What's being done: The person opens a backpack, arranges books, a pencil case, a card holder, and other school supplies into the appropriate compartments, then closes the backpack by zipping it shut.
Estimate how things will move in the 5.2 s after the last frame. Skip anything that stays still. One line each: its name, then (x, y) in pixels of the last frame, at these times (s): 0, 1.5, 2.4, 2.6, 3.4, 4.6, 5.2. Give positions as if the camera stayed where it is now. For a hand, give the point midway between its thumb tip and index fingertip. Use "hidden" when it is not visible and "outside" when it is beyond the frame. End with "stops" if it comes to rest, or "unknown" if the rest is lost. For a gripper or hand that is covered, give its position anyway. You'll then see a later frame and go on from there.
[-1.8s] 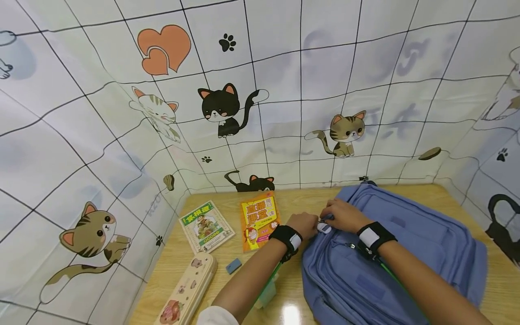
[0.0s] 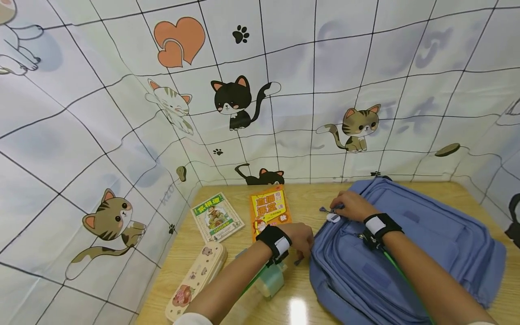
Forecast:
left hand: (310, 257) (317, 239) (319, 241) (318, 241) (341, 276) (348, 279) (347, 279)
right hand: (336, 210) (315, 258) (337, 296) (345, 304) (351, 312) (378, 324) outside

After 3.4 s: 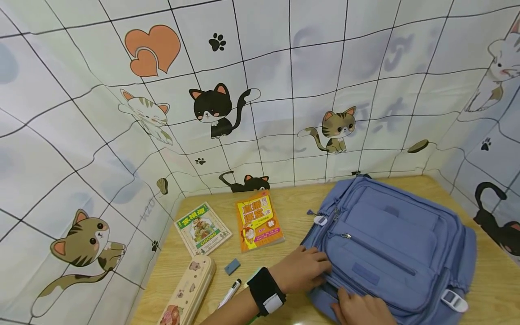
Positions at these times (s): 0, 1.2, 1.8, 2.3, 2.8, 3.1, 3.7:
right hand: (343, 313) (370, 322) outside unknown

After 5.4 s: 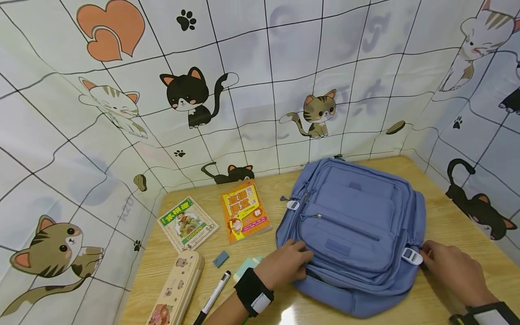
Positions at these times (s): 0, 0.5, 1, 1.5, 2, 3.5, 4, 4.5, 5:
blue backpack: (353, 232) (353, 230) (352, 229) (354, 232) (353, 232) (356, 232) (362, 217) (357, 226) (360, 228)
orange book: (245, 212) (245, 212) (245, 212) (245, 212) (246, 213) (242, 176) (341, 258) (340, 273) (337, 257)
left hand: (308, 268) (303, 253) (318, 254) (302, 204) (240, 193) (235, 164) (331, 232) (344, 257) (341, 235)
right hand: (427, 256) (384, 238) (325, 263) (353, 232) (359, 206) (361, 204) (363, 203) stops

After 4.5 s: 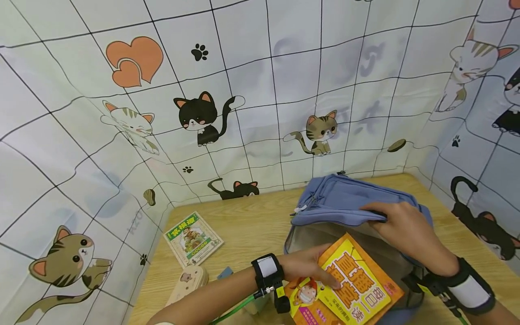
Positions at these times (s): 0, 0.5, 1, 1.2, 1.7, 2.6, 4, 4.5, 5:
orange book: (343, 287) (340, 272) (338, 264) (337, 261) (337, 260) (340, 252) (357, 246) (356, 246) (347, 248)
left hand: (347, 271) (344, 249) (342, 247) (341, 246) (338, 237) (344, 272) (362, 223) (360, 233) unknown
right hand: (367, 216) (366, 219) (361, 225) stops

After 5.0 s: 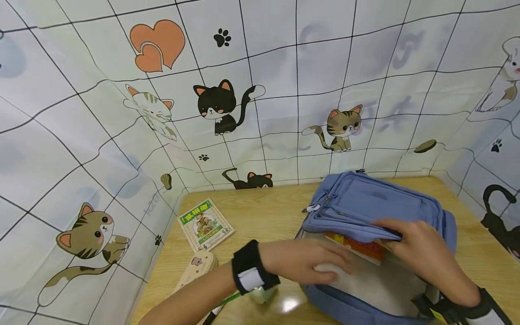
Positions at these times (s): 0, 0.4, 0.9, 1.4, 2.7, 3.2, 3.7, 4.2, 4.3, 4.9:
green and cream book: (206, 226) (206, 226) (209, 226) (210, 225) (216, 215) (238, 202) (261, 208) (294, 253) (301, 264) (335, 297)

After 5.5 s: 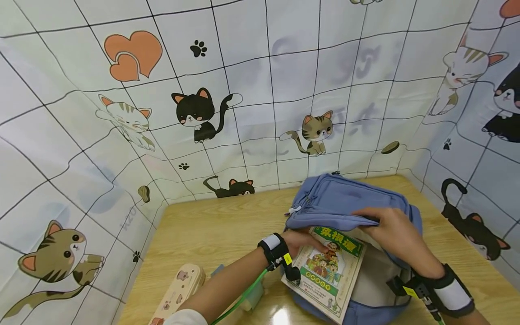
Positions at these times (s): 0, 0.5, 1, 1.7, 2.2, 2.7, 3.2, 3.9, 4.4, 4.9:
green and cream book: (325, 268) (329, 260) (330, 260) (336, 257) (343, 254) (347, 248) (349, 248) hidden hidden hidden
left hand: (330, 242) (332, 241) (331, 241) (341, 272) (348, 261) (349, 246) (345, 245) (369, 284) (354, 249) (352, 252)
right hand: (358, 221) (358, 224) (357, 224) (356, 225) (355, 226) (355, 230) (354, 233) (350, 267) (425, 255) (418, 272)

